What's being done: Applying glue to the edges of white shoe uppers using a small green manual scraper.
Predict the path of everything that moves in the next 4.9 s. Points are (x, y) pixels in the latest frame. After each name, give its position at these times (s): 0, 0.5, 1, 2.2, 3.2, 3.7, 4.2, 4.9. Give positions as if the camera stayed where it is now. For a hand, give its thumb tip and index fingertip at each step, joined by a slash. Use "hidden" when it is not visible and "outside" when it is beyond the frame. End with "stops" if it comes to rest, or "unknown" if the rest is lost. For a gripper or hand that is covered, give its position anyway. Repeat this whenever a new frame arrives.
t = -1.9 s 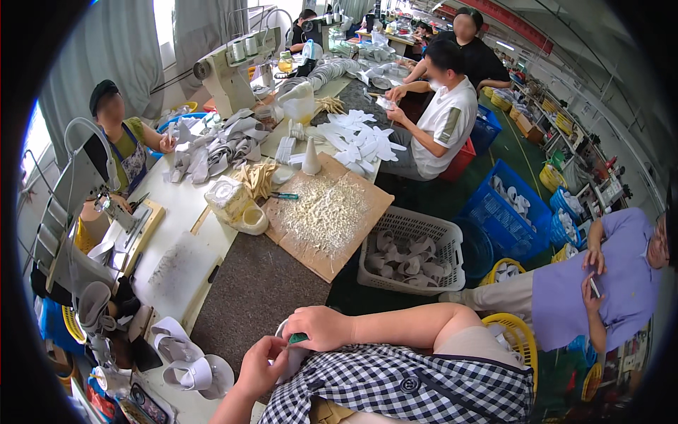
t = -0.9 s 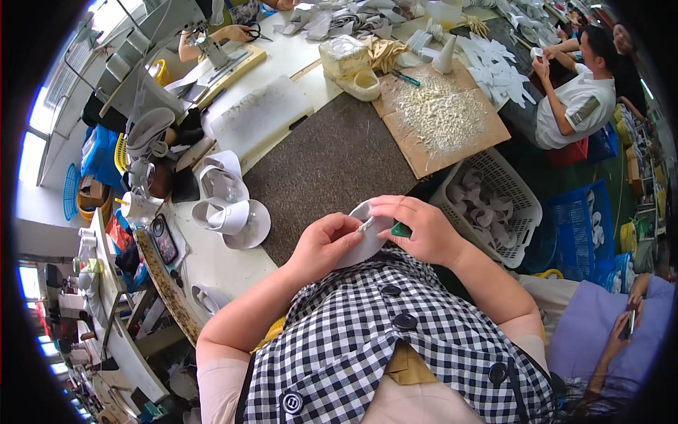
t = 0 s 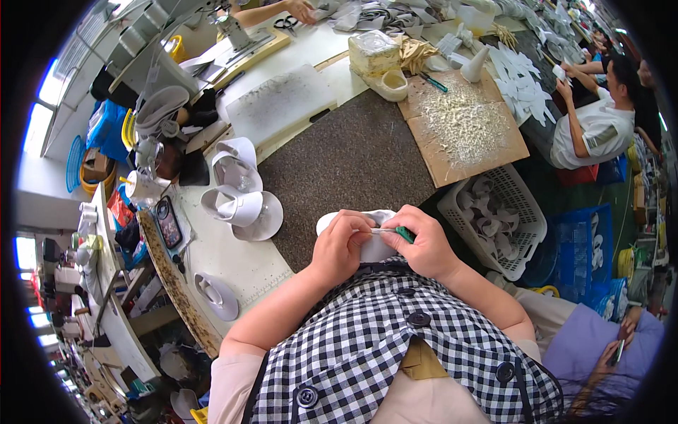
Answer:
white shoe upper: (371, 235) (394, 208) (373, 198) (381, 219) (377, 205) (414, 157) (456, 132) (398, 189)
green glue scraper: (404, 233) (423, 203) hidden (434, 157) (420, 91) (452, 157) (482, 162) (454, 210)
green-handled thread snips: (433, 82) (433, 82) (430, 82) (396, 197) (435, 79) stops
left hand: (367, 232)/(366, 230) (390, 207)/(385, 211) (368, 204)/(370, 199) (378, 210)/(384, 211) (372, 198)/(371, 205) (345, 143)/(329, 123) (365, 197)/(365, 179) (362, 160)/(361, 157)
right hand: (386, 238)/(387, 229) (411, 206)/(407, 199) (431, 93)/(433, 88) (407, 205)/(406, 191) (409, 98)/(406, 92) (432, 175)/(429, 171) (471, 139)/(464, 139) (431, 227)/(428, 217)

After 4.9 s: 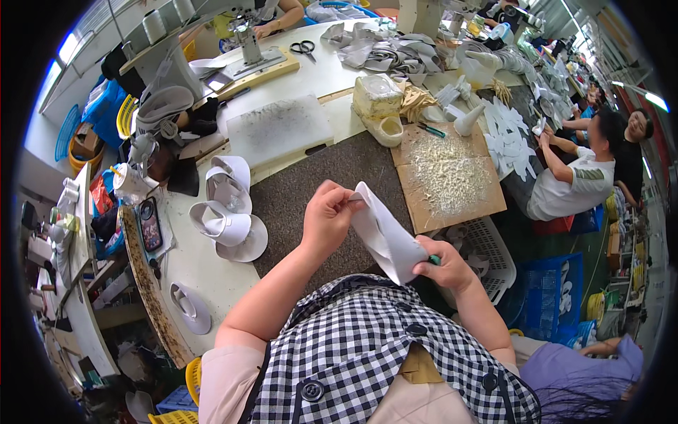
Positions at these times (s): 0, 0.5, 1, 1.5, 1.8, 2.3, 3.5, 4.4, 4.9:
white shoe upper: (386, 235) (359, 201) (361, 202) (337, 198) (338, 179) (336, 177) (342, 175) (336, 172) (349, 201)
green glue scraper: (434, 260) (397, 246) (378, 200) (424, 143) (399, 126) (417, 140) (366, 168) (387, 180) (398, 131)
left hand: (355, 203)/(355, 200) (335, 205)/(348, 199) (360, 210)/(357, 203) (329, 203)/(327, 200) (331, 184)/(329, 180) (327, 178)/(324, 173) (340, 190)/(330, 188) (337, 205)/(333, 201) (335, 221)/(331, 212)
right hand: (412, 273)/(409, 264) (389, 244)/(383, 235) (374, 204)/(373, 194) (424, 133)/(419, 134) (401, 125)/(399, 119) (415, 130)/(417, 127) (369, 165)/(369, 158) (387, 172)/(387, 168) (401, 126)/(402, 123)

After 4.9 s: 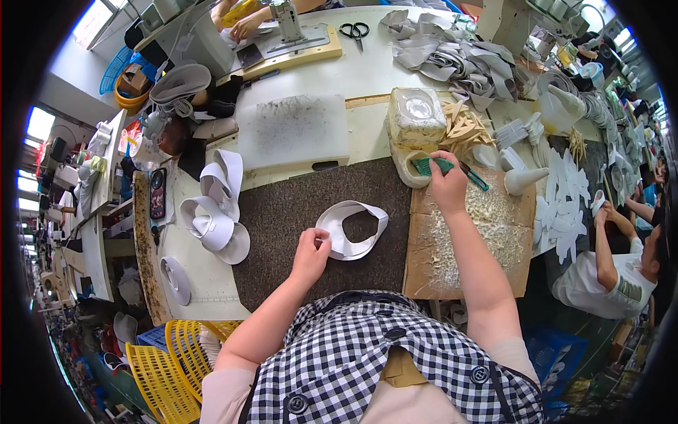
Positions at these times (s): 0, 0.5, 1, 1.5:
green glue scraper: (430, 166) (367, 215) (367, 235) (361, 238)
left hand: (328, 247)/(326, 235) (328, 231)/(328, 230) stops
right hand: (436, 161)/(439, 157) (373, 209)/(374, 201) (370, 236)/(358, 232) (372, 234)/(364, 235)

